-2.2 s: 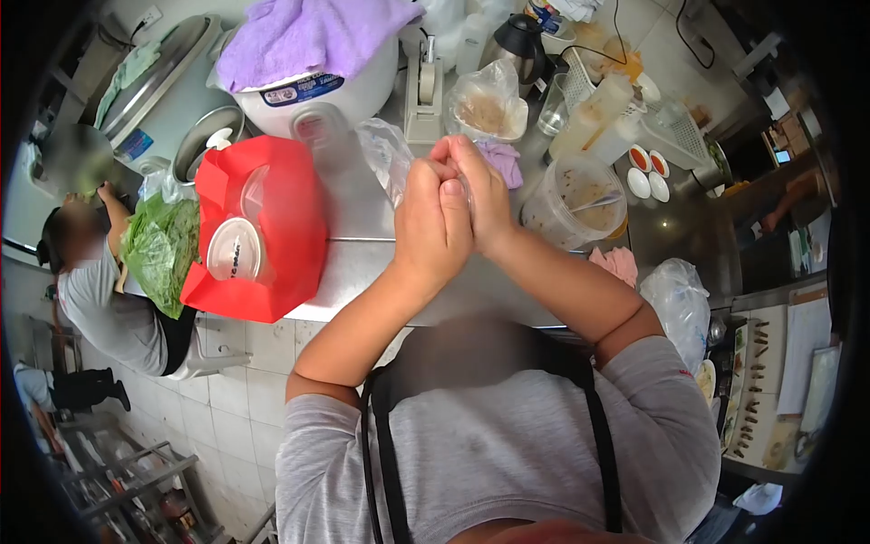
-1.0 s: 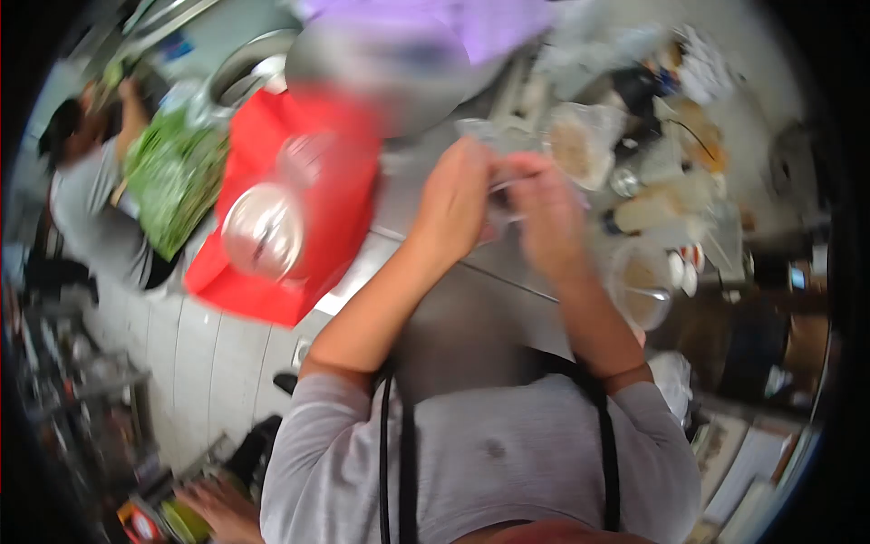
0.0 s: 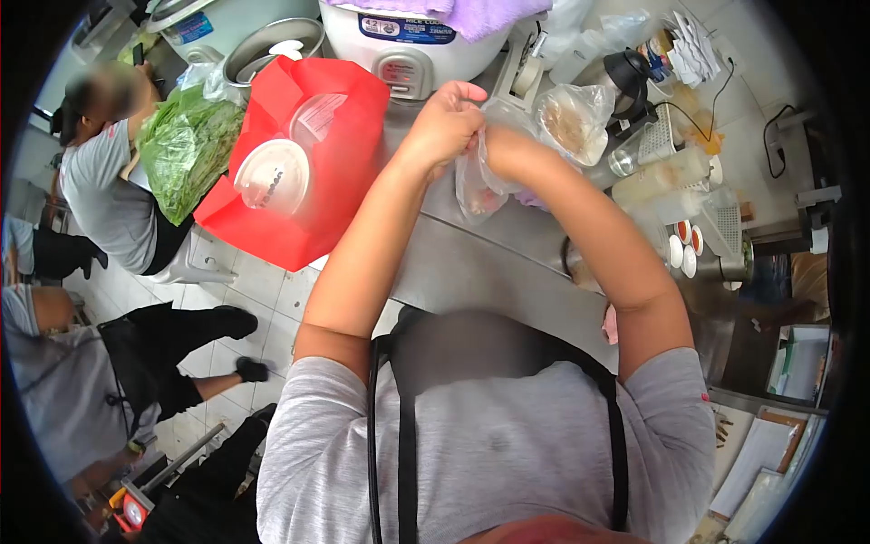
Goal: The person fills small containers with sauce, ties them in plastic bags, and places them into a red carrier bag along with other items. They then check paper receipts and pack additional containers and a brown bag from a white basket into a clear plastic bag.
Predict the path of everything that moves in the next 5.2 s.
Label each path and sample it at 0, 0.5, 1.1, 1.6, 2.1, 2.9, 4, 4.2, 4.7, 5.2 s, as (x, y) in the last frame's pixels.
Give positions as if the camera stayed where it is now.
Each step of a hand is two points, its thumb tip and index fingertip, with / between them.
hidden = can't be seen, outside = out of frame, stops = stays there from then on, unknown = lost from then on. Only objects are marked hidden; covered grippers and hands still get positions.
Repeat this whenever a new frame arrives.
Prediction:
small clear plastic bag with sauce cups: (484, 170) (465, 166) (465, 181) (478, 193) (512, 241) (563, 300) (532, 242) (510, 262) (492, 259) (470, 182)
left hand: (484, 119)/(481, 96) (455, 112)/(453, 95) (485, 170)/(479, 157) (497, 184)/(505, 176) (526, 222)/(528, 225) (554, 252)/(552, 251) (500, 197)/(495, 189) (499, 208)/(496, 205) (475, 196)/(474, 187) (438, 178)/(429, 171)
right hand: (474, 149)/(472, 145) (482, 156)/(473, 116) (454, 163)/(448, 137) (474, 170)/(470, 163) (533, 156)/(515, 155) (556, 217)/(541, 217) (519, 181)/(495, 176) (501, 204)/(491, 191) (498, 215)/(496, 204) (463, 116)/(457, 114)

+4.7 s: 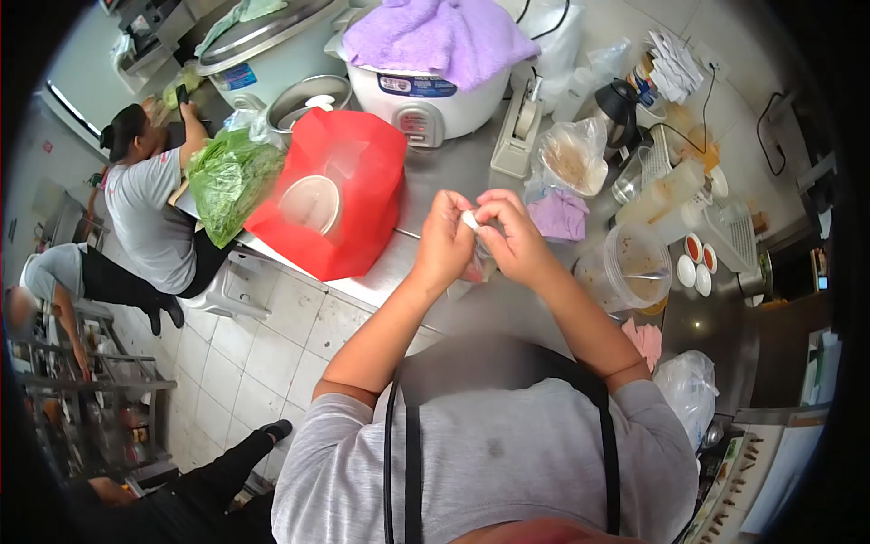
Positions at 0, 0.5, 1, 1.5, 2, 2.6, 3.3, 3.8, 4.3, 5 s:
small clear plastic bag with sauce cups: (476, 256) (440, 183) (318, 141) (347, 143) (352, 160) (376, 135) (411, 155) hidden hidden hidden
red carrier bag: (334, 194) (334, 194) (341, 201) (343, 175) (334, 191) (390, 182) (393, 184) (439, 201) (802, 341) (767, 357)
left hand: (470, 216)/(467, 208) (434, 197)/(426, 191) (290, 126)/(281, 123) (338, 140)/(338, 128) (371, 186)/(347, 156) (388, 170)/(363, 137) (327, 170)/(279, 133) (251, 66)/(271, 66) unknown
right hand: (487, 228)/(484, 218) (444, 145)/(440, 145) (350, 146)/(345, 125) (372, 88)/(364, 92) (398, 146)/(394, 150) (474, 189)/(455, 178) (469, 136)/(451, 126) (651, 167)/(646, 173) unknown

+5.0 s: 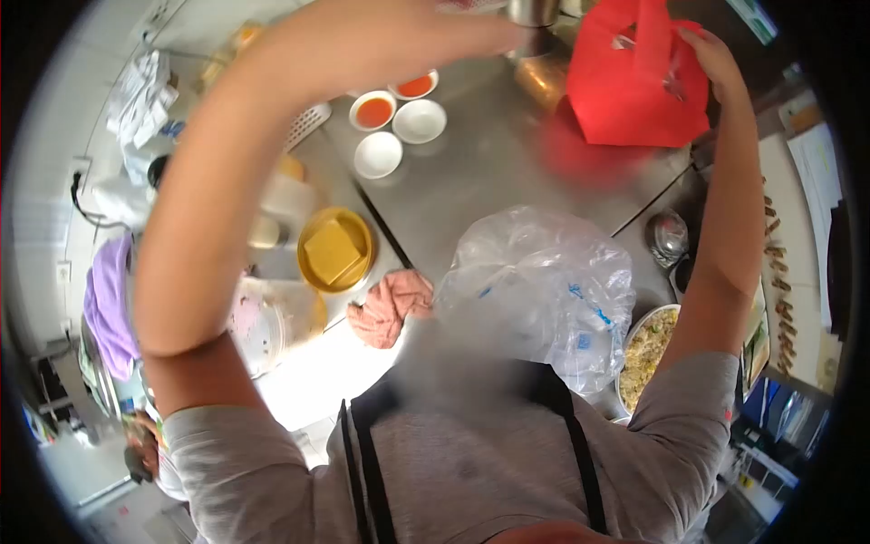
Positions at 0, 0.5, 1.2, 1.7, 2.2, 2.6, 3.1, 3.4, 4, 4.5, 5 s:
red carrier bag: (636, 79) (627, 85) (637, 88) (652, 112) (632, 87) (644, 92) stops
clear plastic sauce tub with spoon: (269, 324) (269, 324) (269, 324) (269, 324) (269, 324) (269, 324) (193, 397) (163, 439) (171, 439) (179, 425) (184, 422)
yellow round lid: (336, 250) (336, 250) (336, 250) (336, 250) (336, 250) (336, 250) (307, 293) (214, 395) (210, 417) stops
clear round plastic lid: hidden hidden hidden hidden hidden hidden hidden hidden (190, 354) (213, 372) (210, 373)
clear round plastic lid: hidden hidden hidden hidden hidden hidden hidden hidden hidden (202, 337) (220, 333)
small purple cloth: (237, 302) (237, 302) (237, 302) (237, 302) (237, 302) (237, 302) (237, 302) (237, 302) (237, 302) (237, 302) (245, 325)
left hand: (521, 29)/outside (169, 328)/(170, 315) (451, 39)/(439, 58) (662, 32)/(665, 31) (488, 89)/(474, 55) (207, 343)/(204, 335) (180, 424)/(180, 410) (163, 462)/(161, 451) (171, 463)/(169, 456) (171, 448)/(172, 442) (230, 395)/(220, 386)
right hand: (679, 25)/(671, 27) (632, 72)/(630, 60) (598, 65)/(600, 55) (641, 79)/(635, 69) (657, 75)/(647, 54) (515, 117)/(476, 102) (328, 272)/(333, 266) (218, 376)/(215, 368) (198, 358)/(196, 353) (229, 386)/(227, 382) (244, 347)/(236, 337)

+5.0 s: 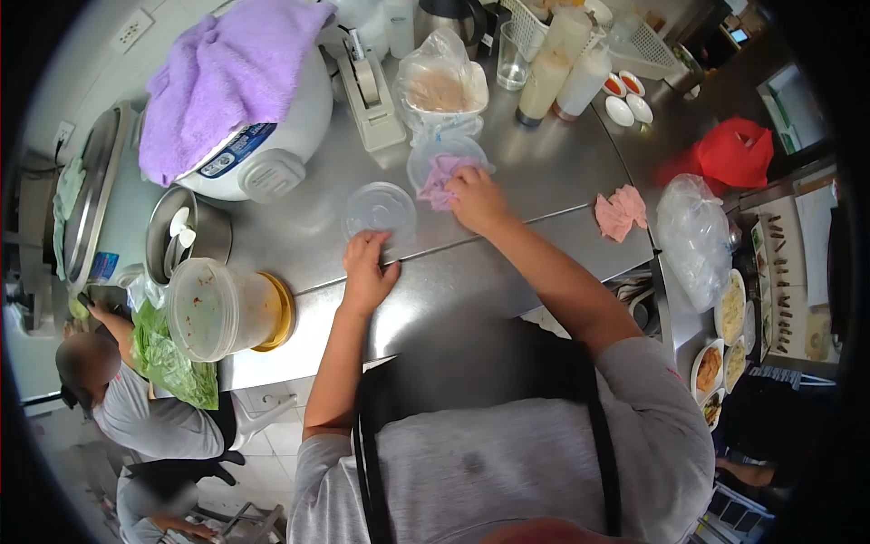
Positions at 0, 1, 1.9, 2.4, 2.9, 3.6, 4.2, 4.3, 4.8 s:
clear round plastic lid: (379, 216) (387, 187) (387, 191) (388, 194) (407, 201) (445, 245) hidden hidden hidden
clear round plastic lid: (446, 163) (392, 183) (388, 191) (390, 193) (404, 197) (442, 239) (456, 252) stops
small purple cloth: (446, 181) (511, 139) (504, 144) stops
pink cloth: (620, 214) (620, 214) (541, 191) (569, 213) (580, 229) (580, 229) (580, 229) (580, 229) (627, 212)
large clear plastic bag of containers: (693, 239) (693, 239) (693, 239) (693, 239) (691, 233) (645, 180) (355, 237) (359, 233) (368, 230)
left hand: (395, 260)/(388, 240) (399, 223)/(392, 214) (397, 223)/(386, 212) (397, 227)/(388, 213) (419, 232)/(410, 225) (454, 285)/(451, 273) (326, 305)/(300, 294) (319, 305)/(299, 291) (319, 287)/(320, 265)
right hand: (453, 200)/(448, 184) (488, 149)/(487, 131) (554, 230)/(557, 210) (609, 243)/(619, 225) (717, 219)/(721, 214) (736, 74)/(708, 49) (376, 253)/(368, 242) (454, 204)/(449, 186) (608, 224)/(606, 213)

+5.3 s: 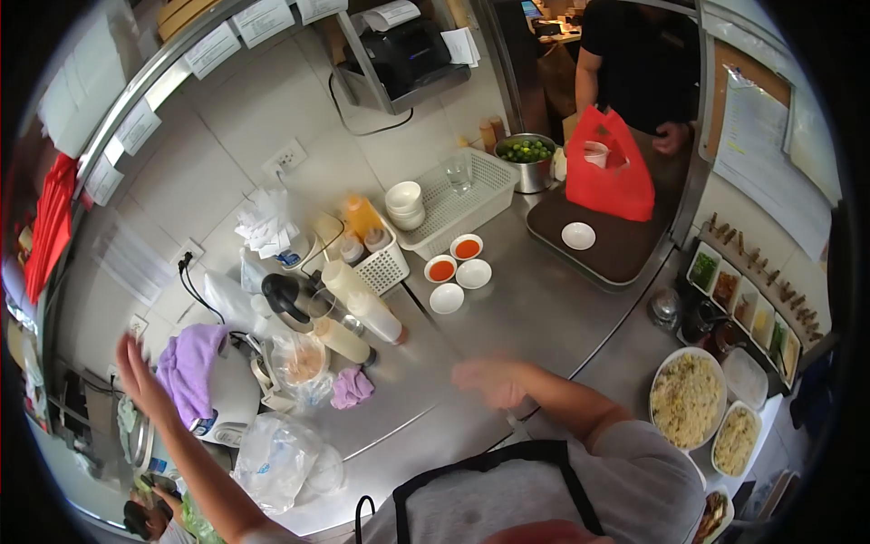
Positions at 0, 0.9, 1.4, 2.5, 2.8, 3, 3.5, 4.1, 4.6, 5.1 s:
pink cloth: (487, 381) (471, 367) (473, 362) (482, 360) (484, 359) (486, 360) (482, 364) stops
left hand: (133, 351)/(128, 334) outside outside outside outside (306, 19)/outside outside (243, 48)/(204, 42) (191, 88)/(154, 86) (116, 154)/(117, 162)
right hand: (464, 387)/(460, 386) (467, 352)/(454, 358) (470, 349)/(457, 355) stops

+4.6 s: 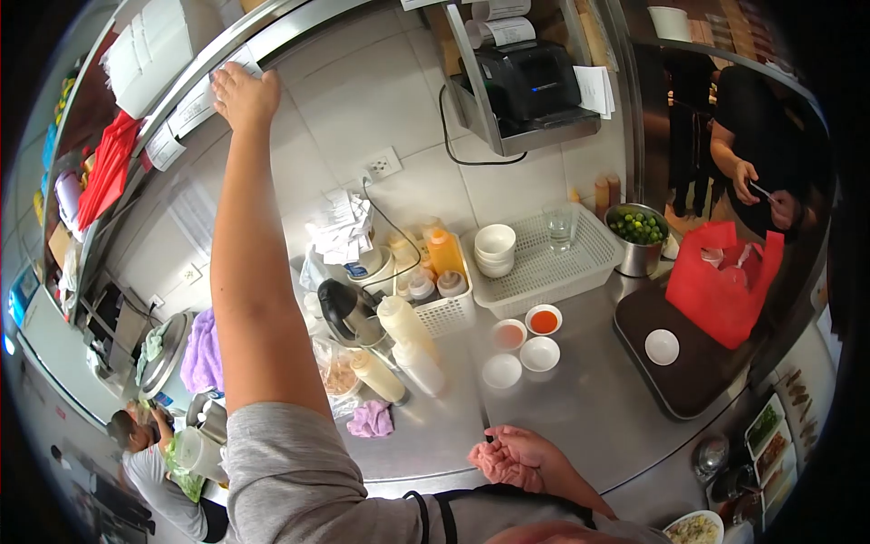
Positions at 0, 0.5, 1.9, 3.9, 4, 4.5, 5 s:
long strip of paper receipts: (504, 29) (504, 29) (504, 29) hidden (197, 410) (190, 432) (225, 381)
left hand: (263, 73)/(223, 64) (183, 123)/(185, 129) (210, 116)/(212, 114) unknown

